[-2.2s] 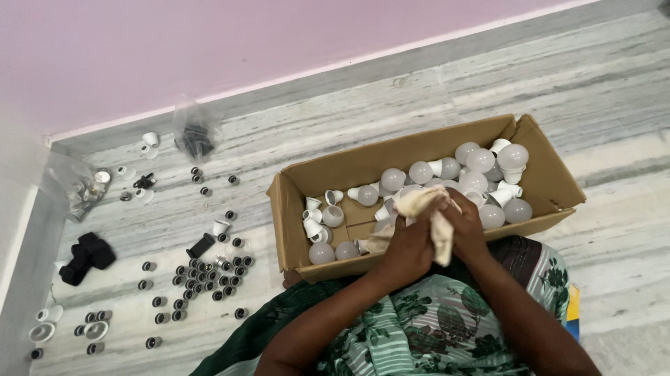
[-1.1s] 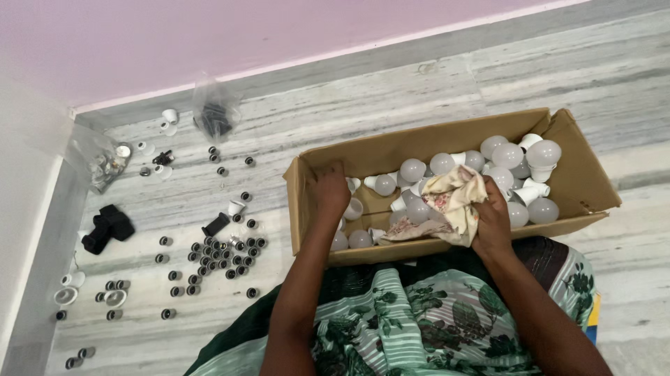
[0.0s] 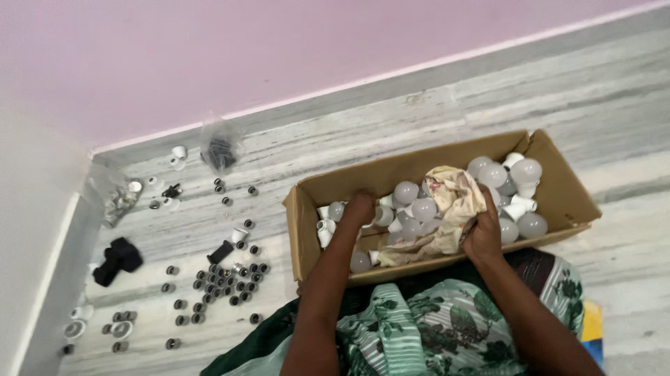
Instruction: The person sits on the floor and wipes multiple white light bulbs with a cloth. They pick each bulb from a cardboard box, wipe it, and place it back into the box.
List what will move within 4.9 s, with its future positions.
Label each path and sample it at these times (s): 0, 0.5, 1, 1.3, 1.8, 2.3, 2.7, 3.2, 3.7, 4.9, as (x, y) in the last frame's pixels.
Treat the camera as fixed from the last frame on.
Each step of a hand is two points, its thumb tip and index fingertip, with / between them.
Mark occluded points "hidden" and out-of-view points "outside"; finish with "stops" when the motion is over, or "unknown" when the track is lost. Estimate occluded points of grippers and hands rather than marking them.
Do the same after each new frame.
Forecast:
cream patterned cloth: (450, 209) (449, 211) (440, 211) (447, 219) (456, 222) (448, 204) (456, 198) (446, 199) (456, 206) (450, 238)
frosted bulb dome: hidden (380, 202) (434, 201) (445, 204) (460, 199) (433, 201) (443, 199) (434, 206) (416, 191) (450, 211)
white plastic bulb housing: hidden hidden hidden hidden (373, 228) (410, 188) (424, 196) (417, 201) (391, 192) (445, 222)
left hand: (372, 206)/(374, 201) (387, 203)/(378, 203) (414, 203)/(420, 195) (383, 209)/(381, 204) (375, 226)/(376, 219) (414, 196)/(404, 171) (428, 211)/(417, 182) (430, 221)/(428, 183) (405, 197)/(409, 176) (449, 239)/(447, 204)
right hand: (472, 199)/(468, 181) (472, 203)/(467, 185) (448, 206)/(442, 183) (464, 201)/(456, 181) (483, 194)/(468, 183) (445, 217)/(455, 181) (450, 221)/(464, 181) (444, 221)/(452, 192) (485, 199)/(481, 195) (453, 198)/(441, 200)

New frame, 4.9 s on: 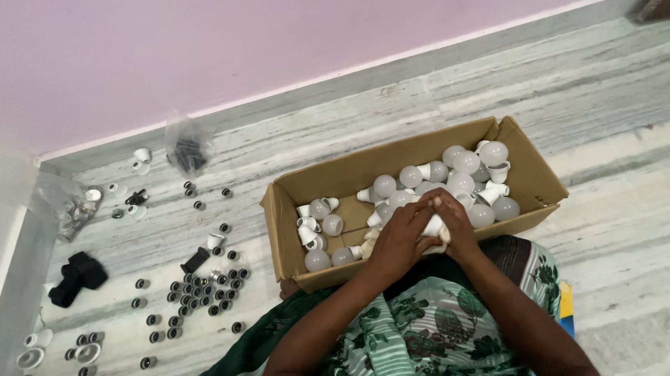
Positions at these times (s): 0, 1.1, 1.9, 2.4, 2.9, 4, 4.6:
cream patterned cloth: (438, 241) (439, 242) (438, 240) (433, 240) (441, 211) (466, 213) (478, 242)
frosted bulb dome: (437, 214) (442, 217) (439, 216) (436, 214) (435, 218) (454, 247) (442, 239)
white plastic bulb housing: (432, 226) (426, 220) (427, 224) (424, 221) (423, 227) (458, 276) (447, 272)
left hand: (439, 244)/(433, 208) (440, 237)/(430, 205) (436, 236)/(430, 206) (430, 236)/(428, 205) (431, 241)/(428, 210) (466, 306)/(443, 218) (452, 297)/(432, 214)
right hand: (439, 200)/(426, 202) (455, 200)/(439, 200) (450, 199)/(437, 199) (443, 201)/(435, 198) (426, 231)/(435, 192) (490, 230)/(478, 216) (475, 266)/(472, 208)

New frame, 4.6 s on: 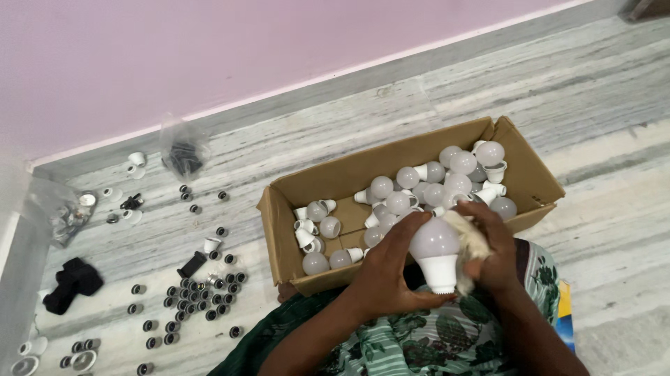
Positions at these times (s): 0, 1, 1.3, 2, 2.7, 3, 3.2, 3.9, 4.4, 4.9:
cream patterned cloth: (471, 242) (433, 267) (430, 255) (431, 267) (411, 272) (413, 273) (413, 270) (401, 245) (405, 259) (409, 260)
frosted bulb dome: (434, 240) (427, 225) (429, 220) (425, 233) (411, 239) (410, 240) (399, 231) (387, 198) (385, 215) (395, 211)
white plastic bulb housing: (440, 274) (405, 220) (400, 215) (403, 223) (378, 215) (388, 221) (377, 209) (365, 186) (363, 196) (369, 197)
left hand: (445, 299)/(424, 215) (381, 207)/(412, 220) (403, 227)/(400, 200) (407, 235)/(401, 208) (380, 222)/(377, 198) (387, 222)/(384, 202) (380, 219)/(375, 192) (366, 207)/(348, 170) (409, 234)/(370, 186) (415, 230)/(387, 192)
right hand: (468, 267)/(465, 207) (417, 251)/(420, 204) (420, 243)/(429, 199) (416, 259)/(422, 207) (407, 267)/(407, 214) (403, 267)/(403, 211) (395, 258)/(400, 203) (390, 207)/(381, 175) (412, 211)/(388, 186) (428, 210)/(394, 188)

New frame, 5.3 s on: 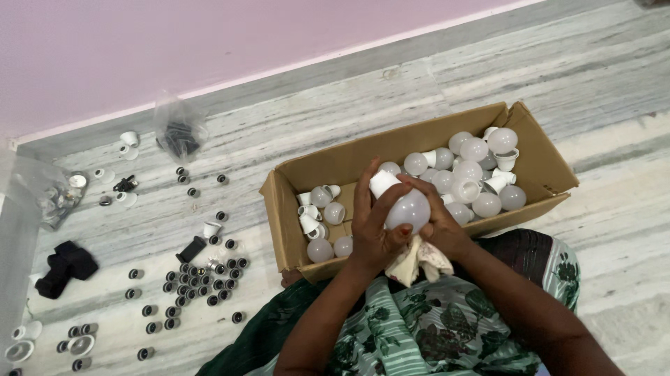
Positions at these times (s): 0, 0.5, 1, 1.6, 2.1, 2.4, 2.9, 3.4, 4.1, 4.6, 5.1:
cream patterned cloth: (419, 261) (431, 267) (413, 249) (408, 242) (401, 245) (396, 250) (393, 248) (401, 246) (417, 193) (405, 229) (404, 175)
frosted bulb dome: (408, 211) (413, 216) (396, 199) (399, 198) (384, 201) (383, 204) (386, 208) (384, 205) (387, 183) (393, 195) (376, 191)
white plastic bulb housing: (384, 185) (388, 189) (390, 172) (380, 171) (374, 169) (368, 175) (376, 176) hidden hidden (353, 200) (353, 200)
left hand: (410, 229)/(405, 184) (423, 233)/(410, 199) (391, 204)/(390, 174) (376, 189)/(395, 170) (370, 188)/(368, 154) (368, 183)/(362, 163) (376, 182)/(366, 155) (387, 187)/(378, 170) (377, 183)/(383, 185) (404, 201)/(411, 195) (390, 201)/(397, 191)
right hand: (419, 224)/(409, 180) (420, 233)/(421, 190) (404, 234)/(412, 173) (390, 225)/(410, 184) (380, 222)/(379, 198) (380, 226)/(372, 204) (381, 231)/(376, 216) (384, 223)/(383, 216) (436, 169)/(437, 160) (404, 191)/(397, 187) (398, 198)/(391, 183)

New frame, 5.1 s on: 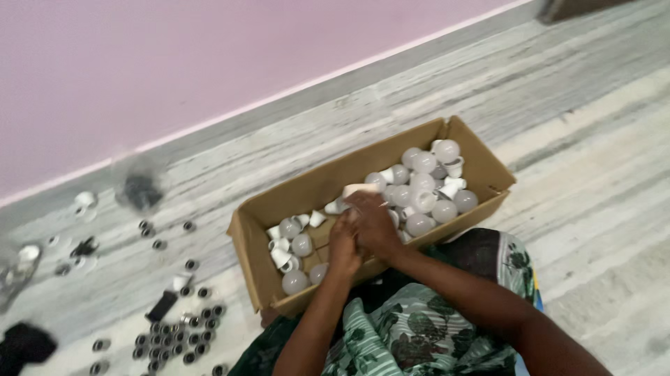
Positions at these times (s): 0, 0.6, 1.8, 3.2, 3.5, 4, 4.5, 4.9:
cream patterned cloth: (361, 192) (429, 204) (441, 192) (387, 221) (383, 210) (388, 214) (359, 210) (376, 209)
frosted bulb dome: (341, 210) (327, 208) (277, 230) stops
frosted bulb dome: hidden hidden (388, 195) (370, 206) (355, 208) (371, 223) (347, 224) (353, 215)
left hand: (355, 218)/(360, 208) (338, 213)/(320, 200) (383, 205)/(378, 193) (376, 224)/(377, 215) (349, 207)/(352, 208) (381, 233)/(366, 212) (364, 232)/(348, 196) (363, 238)/(360, 203)
right hand: (359, 215)/(350, 202) (472, 143)/(461, 151) (461, 170)/(456, 153) (383, 189)/(369, 191) (388, 200)/(384, 183) (384, 187)/(382, 181) (368, 225)/(362, 214) (367, 237)/(358, 228)

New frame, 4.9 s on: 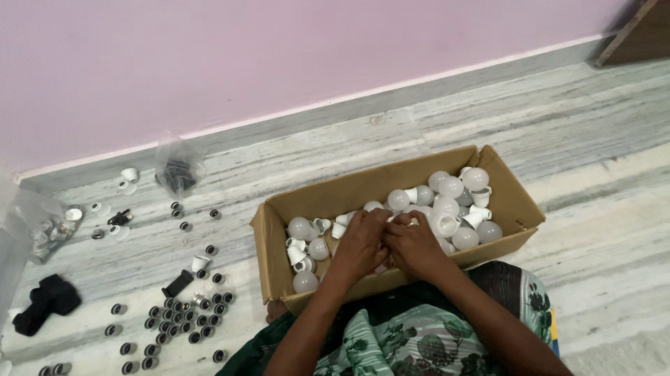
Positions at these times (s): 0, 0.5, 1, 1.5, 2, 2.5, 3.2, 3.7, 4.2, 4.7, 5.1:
cream patterned cloth: (402, 220) (405, 245) (402, 247) (405, 251) (399, 237) (440, 218) (443, 218) (378, 235) (407, 249) (414, 244) (416, 214)
frosted bulb dome: (386, 221) (397, 211) (398, 215) (397, 217) (357, 206) (303, 225) stops
frosted bulb dome: hidden hidden hidden hidden hidden hidden hidden hidden (392, 236) (391, 230) (367, 213)
left hand: (386, 247)/(389, 212) (397, 234)/(386, 199) (396, 231)/(393, 200) (401, 234)/(391, 202) (370, 204)/(359, 195) (299, 237)/(302, 219) (331, 256)/(330, 255) (367, 225)/(375, 220) (401, 249)/(402, 234) (393, 260)/(403, 239) (377, 229)/(368, 214)
right hand: (389, 247)/(382, 236) (412, 224)/(397, 211) (408, 229)/(396, 216) (399, 234)/(391, 220) (418, 228)/(409, 218) (476, 182)/(480, 181) (474, 188)/(477, 176) (373, 254)/(370, 226) (398, 225)/(390, 215) (395, 223)/(385, 216) (439, 202)/(433, 184)

